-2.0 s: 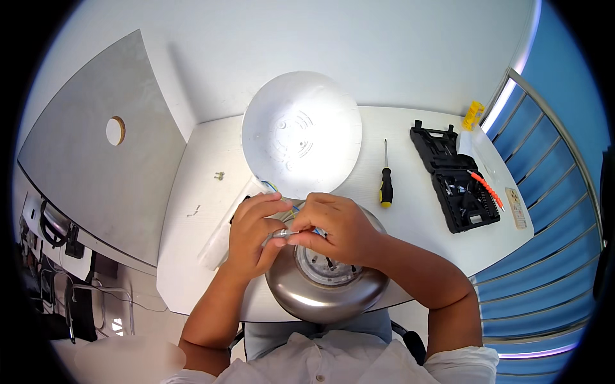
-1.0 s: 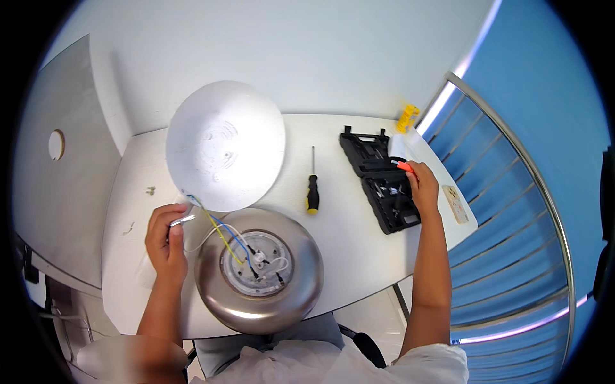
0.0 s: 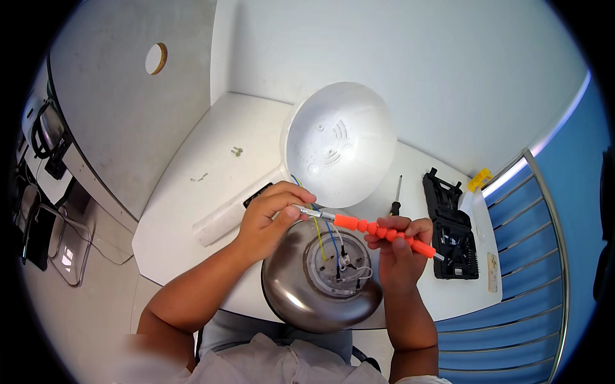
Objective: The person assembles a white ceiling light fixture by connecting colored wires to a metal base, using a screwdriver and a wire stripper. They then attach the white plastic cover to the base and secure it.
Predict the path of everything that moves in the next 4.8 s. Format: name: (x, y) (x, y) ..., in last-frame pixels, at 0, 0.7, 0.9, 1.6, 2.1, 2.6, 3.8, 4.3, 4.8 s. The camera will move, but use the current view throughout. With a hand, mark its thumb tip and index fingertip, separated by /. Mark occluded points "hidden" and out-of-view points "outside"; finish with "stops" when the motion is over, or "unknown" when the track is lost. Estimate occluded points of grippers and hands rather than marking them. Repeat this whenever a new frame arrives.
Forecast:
orange flexible screwdriver extension shaft: (384, 232) (379, 245) (379, 239) (395, 228) (390, 239) (369, 236) (400, 195) (409, 214) (369, 240)
small silver socket bit: (306, 210) (310, 222) (308, 221) (315, 222) (316, 228) hidden (301, 212) (299, 211) (308, 227)
left hand: (298, 207)/(304, 217) (314, 228)/(309, 223) (312, 227)/(310, 219) (312, 229)/(314, 220) (313, 233)/(312, 227) (308, 218)/(306, 213) (305, 218)/(300, 213) (306, 215)/(304, 207) (307, 228)/(311, 222)
right hand: (400, 236)/(409, 231) (393, 256)/(401, 247) (395, 251)/(395, 227) (435, 228)/(409, 223) (430, 238)/(406, 232) (398, 247)/(382, 232) (468, 246)/(407, 188) (395, 235)/(400, 205) (357, 247)/(367, 231)

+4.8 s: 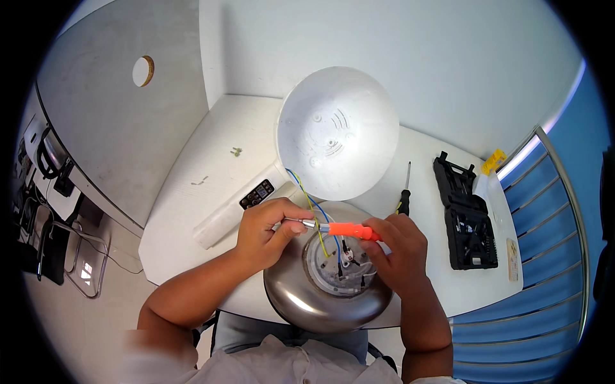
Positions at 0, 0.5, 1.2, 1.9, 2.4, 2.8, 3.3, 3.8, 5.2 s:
orange flexible screwdriver extension shaft: (370, 233) (368, 234) (372, 231) (372, 231) (365, 235) (369, 235) (379, 222) (379, 225) (376, 228)
small silver socket bit: (305, 223) (303, 223) (309, 217) (307, 224) (309, 231) (314, 234) (348, 235) (326, 220) (325, 220)
left hand: (303, 224)/(308, 217) (310, 230)/(310, 221) (307, 224)/(317, 211) (310, 229)/(309, 220) (318, 246)/(317, 200) (318, 250)/(318, 221) (342, 244)/(343, 227) (325, 228)/(317, 218) (324, 227)/(318, 222)
right hand: (361, 241)/(370, 224) (358, 244)/(367, 226) (362, 241)/(370, 220) (366, 239)/(372, 220) (360, 245)/(366, 223) (359, 245)/(363, 223) (372, 230)/(373, 213) (371, 232)/(380, 217) (370, 231)/(378, 213)

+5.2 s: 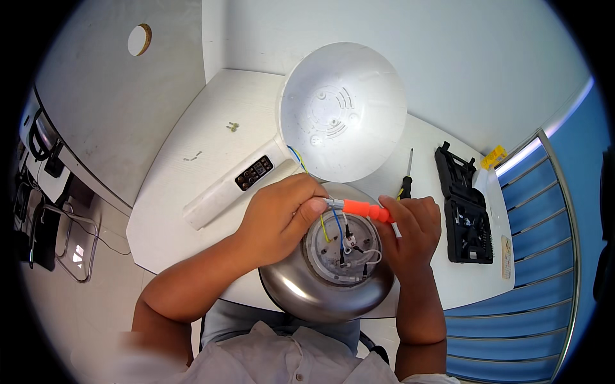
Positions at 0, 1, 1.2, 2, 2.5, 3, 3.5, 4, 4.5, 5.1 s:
orange flexible screwdriver extension shaft: (381, 214) (378, 221) (382, 216) (378, 222) (372, 234) (380, 219) (368, 233) (381, 220) (370, 225) (379, 229)
small silver socket bit: (329, 203) (326, 207) (325, 201) (326, 210) (336, 228) (326, 207) (331, 223) (327, 208) (331, 215) (322, 224)
left hand: (328, 210)/(321, 205) (334, 213)/(318, 206) (334, 206)/(324, 198) (330, 220)/(326, 206) (331, 236)/(336, 220) (328, 212)/(318, 200) (335, 230)/(323, 212) (332, 213)/(321, 207) (334, 223)/(329, 203) (308, 201)/(326, 219)
right hand: (374, 217)/(385, 198) (365, 227)/(380, 215) (368, 222)/(381, 209) (366, 231)/(373, 222) (375, 235)/(371, 244) (367, 228)/(377, 218) (369, 240)/(371, 245) (369, 227)/(381, 215) (371, 229)/(373, 226) (364, 237)/(378, 221)

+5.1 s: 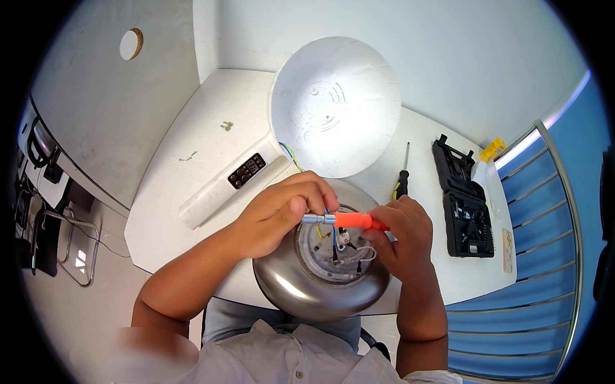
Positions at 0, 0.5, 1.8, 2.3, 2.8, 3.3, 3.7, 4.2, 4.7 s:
orange flexible screwdriver extension shaft: (373, 223) (376, 226) (370, 213) (388, 200) (391, 205) (392, 206) (387, 206) (381, 205) (436, 190)
small silver socket bit: (312, 219) (335, 228) (316, 202) (341, 181) (328, 179) (337, 187) (332, 186) (324, 182) (322, 176)
left hand: (295, 196)/(317, 214) (335, 137)/(384, 185) (302, 116)/(347, 147) (338, 179)/(336, 179) (324, 184)/(327, 175) (332, 185)/(328, 186) (327, 188)/(318, 188) (329, 189)/(323, 180) (326, 179)/(321, 175)
right hand: (358, 231)/(372, 215) (363, 236)/(380, 219) (354, 221)/(370, 211) (373, 207)/(386, 199) (378, 207)/(391, 201) (377, 209)/(387, 201) (370, 212)/(381, 202) (365, 210)/(381, 200) (467, 184)/(451, 173)

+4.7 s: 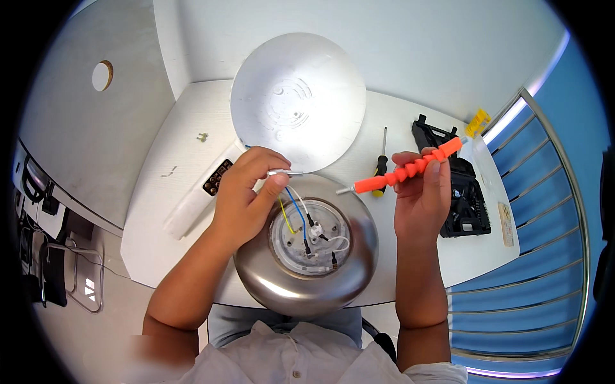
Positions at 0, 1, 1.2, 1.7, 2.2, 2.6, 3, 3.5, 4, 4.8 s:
orange flexible screwdriver extension shaft: (407, 171) (393, 183) (391, 190) (381, 194) (373, 172) (361, 161) (355, 177) (346, 197) (351, 192) (362, 180)
small silver socket bit: (284, 173) (301, 187) (305, 185) (300, 191) (296, 182) hidden hidden hidden (291, 181) (269, 162)
left hand: (287, 175)/(285, 172) (299, 192)/(303, 179) (296, 194)/(303, 180) (296, 196)/(298, 183) (297, 187)/(296, 184) (283, 172)/(284, 187) (293, 183)/(287, 190) (305, 201)/(292, 190) (290, 187)/(290, 177) (274, 167)/(272, 154)
right hand: (439, 160)/(422, 150) (424, 184)/(415, 160) (415, 196)/(412, 172) (403, 189)/(401, 178) (400, 165)/(421, 139) (386, 166)/(398, 144) (358, 185)/(357, 165) (346, 202)/(349, 198) (343, 201)/(350, 185) (353, 188)/(362, 174)

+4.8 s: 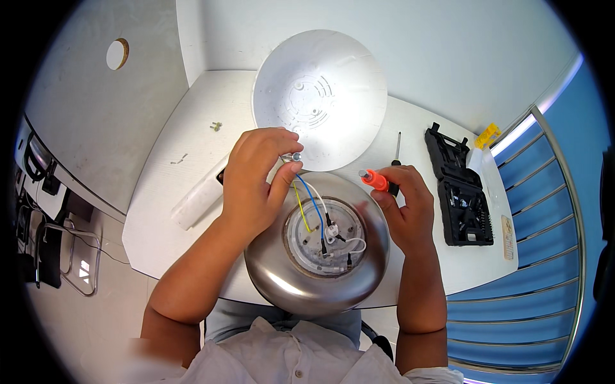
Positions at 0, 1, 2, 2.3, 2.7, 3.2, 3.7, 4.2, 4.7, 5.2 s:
orange flexible screwdriver extension shaft: (381, 182) (452, 168) (467, 168) (399, 171) (375, 180) (375, 173) (370, 181) (364, 174) (364, 184) (364, 176)
small silver socket bit: (292, 156) hidden (421, 203) stops
left hand: (296, 162)/(295, 149) (355, 202)/(365, 189) (389, 158)/(392, 141) (301, 219)/(303, 195) (300, 228)/(302, 200) (296, 224)/(298, 200) stops
right hand: (372, 189)/(382, 176) (464, 167)/(455, 146) (482, 165)/(477, 161) (402, 163)/(410, 149) (366, 182)/(385, 160) (365, 183)/(362, 152) (352, 206)/(355, 180) (336, 197)/(351, 177) (332, 206)/(343, 170) (346, 193)/(336, 166)

